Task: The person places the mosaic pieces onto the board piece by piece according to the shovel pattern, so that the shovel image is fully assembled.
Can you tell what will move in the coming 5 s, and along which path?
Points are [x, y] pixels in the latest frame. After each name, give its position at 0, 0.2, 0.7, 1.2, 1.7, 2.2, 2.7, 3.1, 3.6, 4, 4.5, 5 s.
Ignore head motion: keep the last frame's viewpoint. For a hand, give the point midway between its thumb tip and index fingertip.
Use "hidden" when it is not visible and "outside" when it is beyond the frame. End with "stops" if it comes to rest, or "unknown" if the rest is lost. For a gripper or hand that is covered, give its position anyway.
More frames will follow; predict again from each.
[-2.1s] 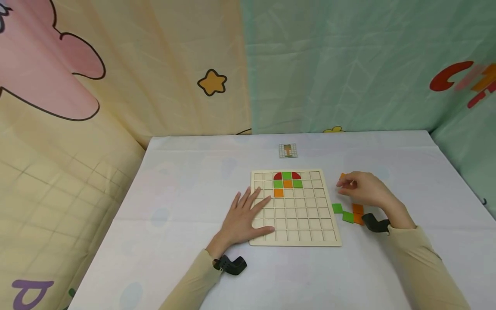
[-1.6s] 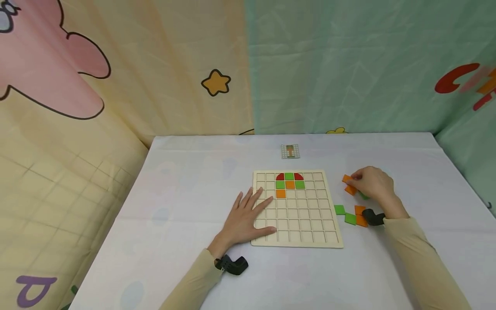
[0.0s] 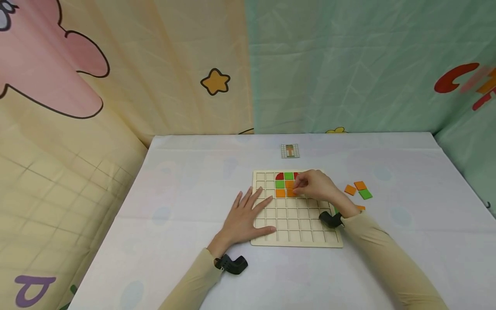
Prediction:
orange square tile: [350, 189] [350, 189] [350, 189] [351, 189] [351, 189] [345, 190] [315, 190] [303, 192] stops
right hand: [293, 192] [292, 192] [292, 195] [330, 187] [351, 190] [345, 192] [318, 190] [304, 190] [302, 192] [302, 194] [335, 183] [359, 184]

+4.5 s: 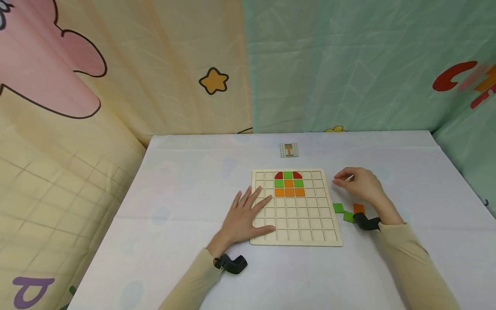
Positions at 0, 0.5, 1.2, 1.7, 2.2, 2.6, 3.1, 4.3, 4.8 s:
orange square tile: [359, 184] [359, 184] [354, 183] [332, 186] [296, 201] [291, 201] stops
orange square tile: [359, 208] [359, 208] [359, 208] [359, 208] [359, 208] [359, 208] [359, 208] [358, 205] [295, 213]
right hand: [334, 182] [358, 183] [355, 185] [335, 188] [299, 200] [292, 200] [298, 203] [353, 205] [295, 214]

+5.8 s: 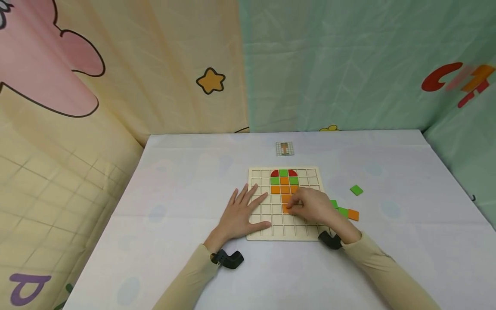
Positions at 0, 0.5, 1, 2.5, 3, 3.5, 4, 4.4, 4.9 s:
orange square tile: [353, 214] [354, 214] [354, 214] [288, 218] stops
green square tile: [334, 203] [334, 203] [334, 203] [334, 203] [334, 203] [332, 202] [333, 207] [335, 208] [316, 209]
right hand: [288, 212] [332, 210] [351, 216] [288, 219] [288, 223] [326, 205] [336, 211] [337, 212] [316, 213]

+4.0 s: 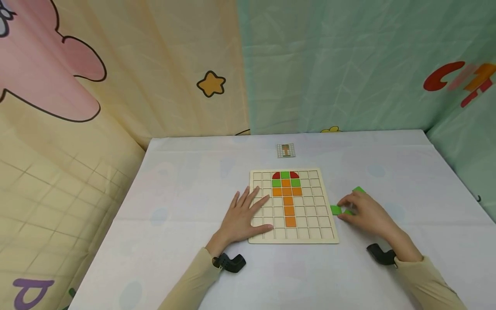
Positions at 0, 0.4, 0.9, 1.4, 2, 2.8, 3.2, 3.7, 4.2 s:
green square tile: [336, 209] [337, 210] [318, 211] [280, 232] stops
right hand: [339, 213] [340, 214] [318, 215] [281, 234] [280, 233] [322, 216] [346, 219] stops

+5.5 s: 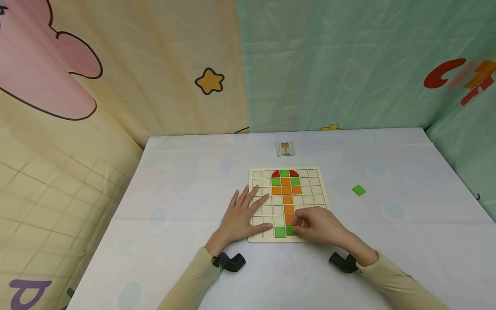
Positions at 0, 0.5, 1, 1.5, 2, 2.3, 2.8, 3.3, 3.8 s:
green square tile: [359, 190] [359, 190] [359, 190] [359, 189] [360, 189] [360, 188] [357, 195] [317, 218] [304, 230]
right hand: [293, 232] [294, 233] [294, 231] [331, 194] [355, 188] [358, 189] [353, 196] [316, 219] [303, 232]

